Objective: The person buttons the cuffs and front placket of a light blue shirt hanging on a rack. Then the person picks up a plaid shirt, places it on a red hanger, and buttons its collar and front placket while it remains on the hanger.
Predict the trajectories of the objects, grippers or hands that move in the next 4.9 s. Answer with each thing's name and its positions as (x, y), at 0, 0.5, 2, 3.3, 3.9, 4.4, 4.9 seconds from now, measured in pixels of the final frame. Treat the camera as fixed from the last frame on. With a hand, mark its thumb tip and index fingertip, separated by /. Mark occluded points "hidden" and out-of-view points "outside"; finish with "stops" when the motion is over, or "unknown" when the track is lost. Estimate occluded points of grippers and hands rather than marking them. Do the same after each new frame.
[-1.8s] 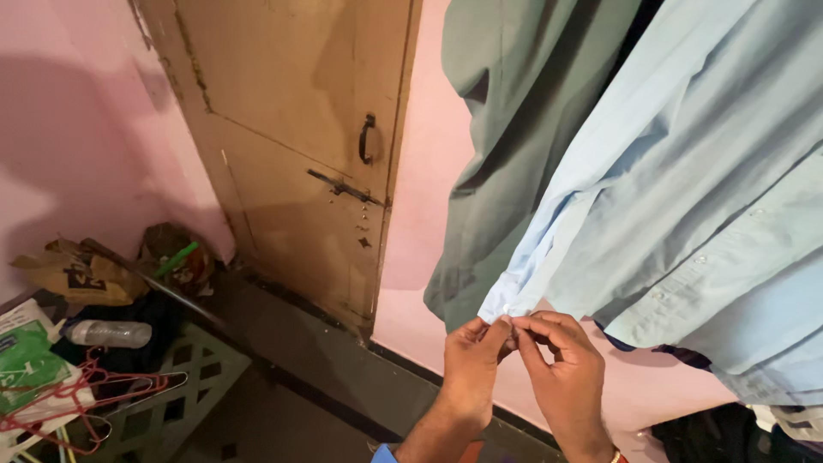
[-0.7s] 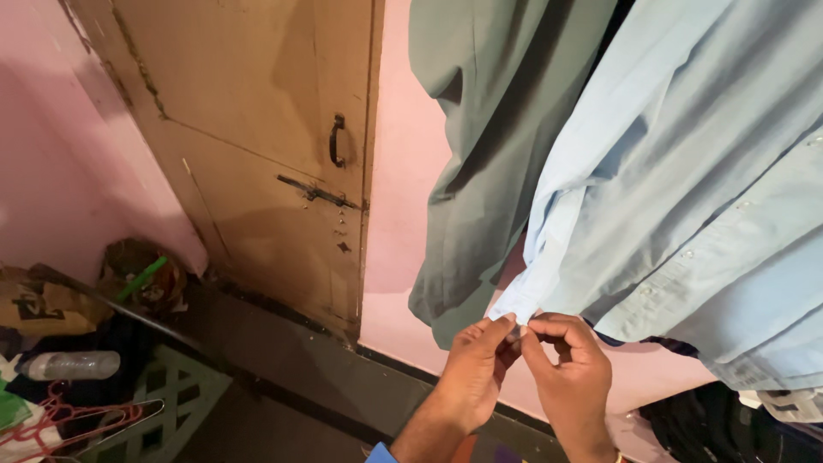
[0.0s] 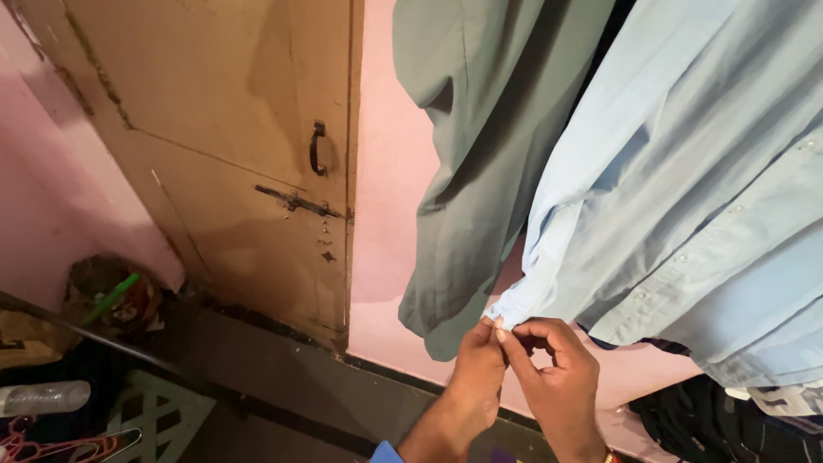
light blue button-up shirt: (684, 183) (674, 187) (708, 193) (731, 193) (731, 198) stops
left hand: (505, 321)/(523, 312) (500, 323)/(518, 317) (506, 394)/(492, 330) (511, 402)/(509, 360) (506, 429)/(507, 369) (504, 426)/(497, 365) (514, 457)/(515, 389)
right hand: (506, 336)/(518, 330) (505, 332)/(520, 331) (538, 332)/(520, 346) (537, 326)/(530, 321) (510, 386)/(508, 356) (507, 388)/(501, 357) (541, 379)/(540, 333)

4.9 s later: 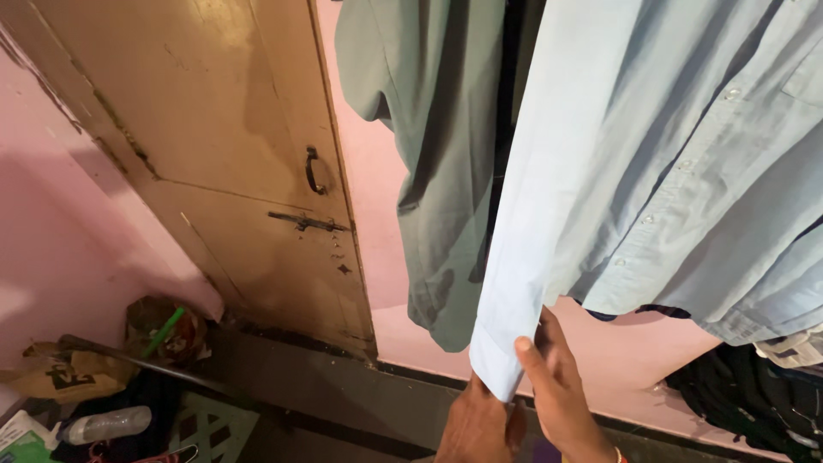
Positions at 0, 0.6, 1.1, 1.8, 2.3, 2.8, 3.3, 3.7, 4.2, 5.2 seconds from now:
light blue button-up shirt: (666, 157) (665, 144) (684, 130) (696, 132) (710, 120) (731, 120) (728, 121) (739, 123) (740, 115) (728, 125)
left hand: (514, 419)/(509, 358) (457, 345)/(459, 330) (466, 300)/(480, 314) (448, 298)/(467, 311) (464, 309)/(469, 323) (471, 311)/(478, 322) (468, 308)/(472, 294) (476, 253)/(484, 238) (531, 248)/(526, 230) (479, 238)/(485, 244)
right hand: (521, 341)/(521, 302) (506, 338)/(500, 349) (525, 342)/(522, 330) (544, 245)/(548, 215) (506, 190)/(504, 186) (528, 173)/(504, 160) (492, 232)/(474, 221) (512, 239)/(508, 222) (540, 239)/(533, 237) (580, 228)/(572, 207)

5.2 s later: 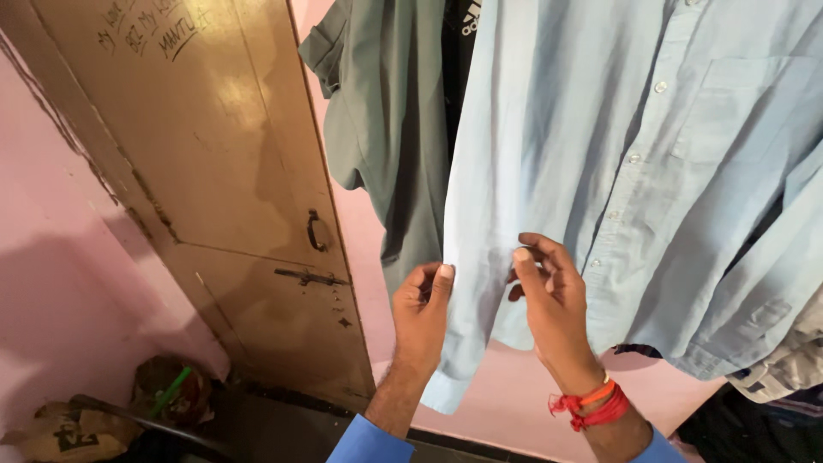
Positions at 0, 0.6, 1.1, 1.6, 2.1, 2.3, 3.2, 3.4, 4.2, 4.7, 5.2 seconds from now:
light blue button-up shirt: (624, 174) (632, 166) (638, 169) (642, 169) (639, 171) (640, 167) (622, 173) (622, 178) (618, 189) stops
left hand: (446, 267)/(454, 273) (465, 244)/(481, 245) (492, 238)/(511, 252) (458, 224)/(461, 260) (459, 191)/(466, 222) (458, 178)/(460, 211) (476, 364)/(467, 347) (474, 388)/(471, 370) (472, 361)/(468, 365) (453, 339)/(450, 372) (471, 354)/(477, 366)
right hand: (521, 255)/(518, 239) (524, 253)/(507, 237) (528, 248)/(521, 239) (582, 243)/(576, 241) (546, 230)/(536, 213) (543, 230)/(532, 206) (504, 301)/(496, 295) (487, 356)/(481, 341) (486, 369)/(479, 367) (501, 352)/(498, 374) (513, 346)/(495, 366)

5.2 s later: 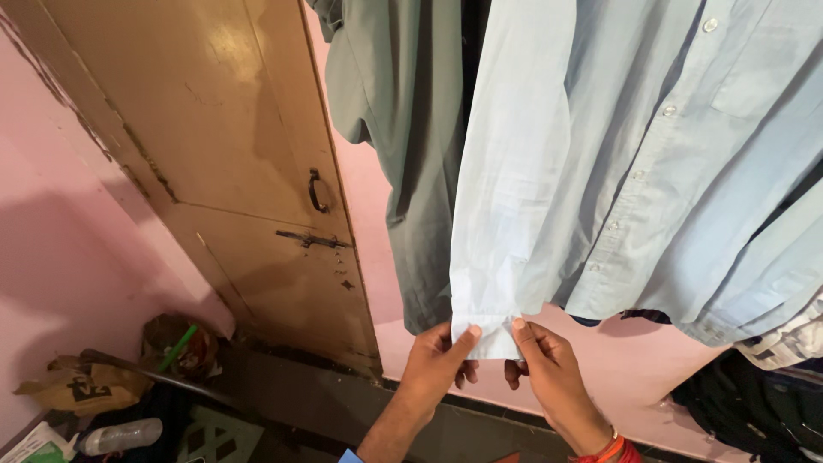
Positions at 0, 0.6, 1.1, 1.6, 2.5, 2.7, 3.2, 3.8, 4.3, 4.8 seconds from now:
left hand: (475, 329)/(480, 342) (468, 328)/(461, 355) (454, 330)/(445, 339) (483, 342)/(486, 340) (464, 324)/(459, 337) (463, 319)/(470, 333) (466, 322)/(468, 349) (472, 322)/(468, 345) (457, 319)/(462, 326) (429, 310)/(432, 308)
right hand: (518, 322)/(499, 342) (495, 340)/(504, 376) (498, 347)/(493, 372) (501, 342)/(490, 367) (493, 349)/(525, 382) (498, 343)/(517, 375) (508, 337)/(499, 368) (500, 333)/(511, 368) (495, 343)/(500, 370) (492, 356)/(495, 372)

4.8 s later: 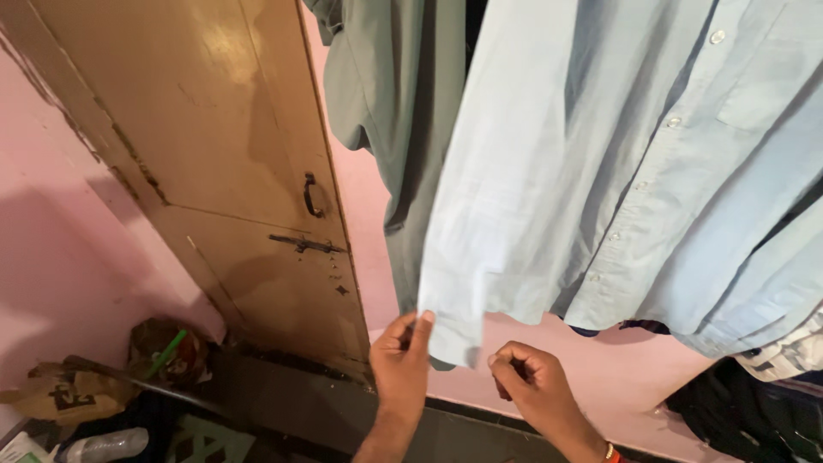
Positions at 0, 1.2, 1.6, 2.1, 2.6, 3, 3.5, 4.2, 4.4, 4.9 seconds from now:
light blue button-up shirt: (643, 157) (678, 131) (687, 128) (693, 122) (738, 117) (742, 112) (736, 103) (706, 122) stops
left hand: (429, 315)/(432, 312) (508, 217)/(487, 191) (498, 187)/(489, 194) (496, 212)/(480, 207) (532, 184)/(504, 192) (518, 129)/(496, 149) (509, 184)/(496, 155) (481, 324)/(480, 292) (509, 338)/(504, 339) (491, 367)/(491, 360)
right hand: (493, 362)/(496, 378) (735, 266)/(759, 237) (760, 222)/(760, 249) (746, 238)/(755, 240) (804, 215)/outside outside (809, 212)/(799, 207) (599, 316)/(601, 297) (580, 327)/(582, 321) (515, 356)/(514, 347)

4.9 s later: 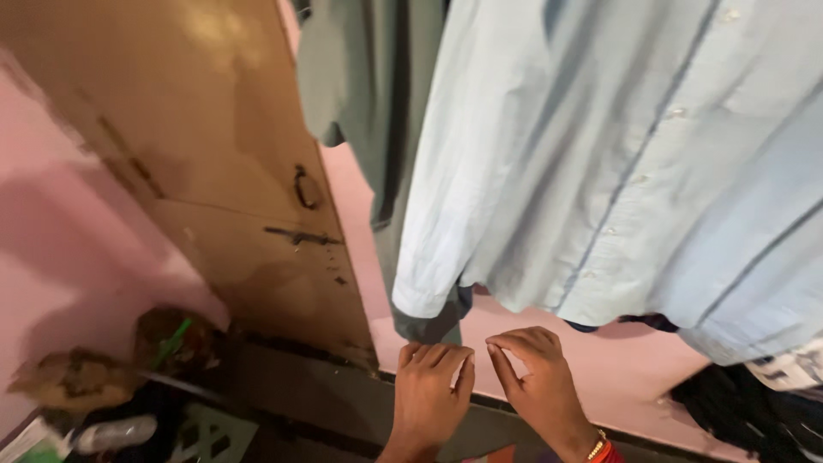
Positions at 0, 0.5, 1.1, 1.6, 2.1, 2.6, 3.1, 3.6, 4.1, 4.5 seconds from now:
left hand: (468, 360)/(468, 354) (386, 407)/(383, 405) outside outside outside outside outside outside outside outside
right hand: (493, 350)/(493, 340) (402, 367)/(398, 357) (248, 411)/(250, 404) (133, 453)/(138, 443) outside outside outside outside outside outside

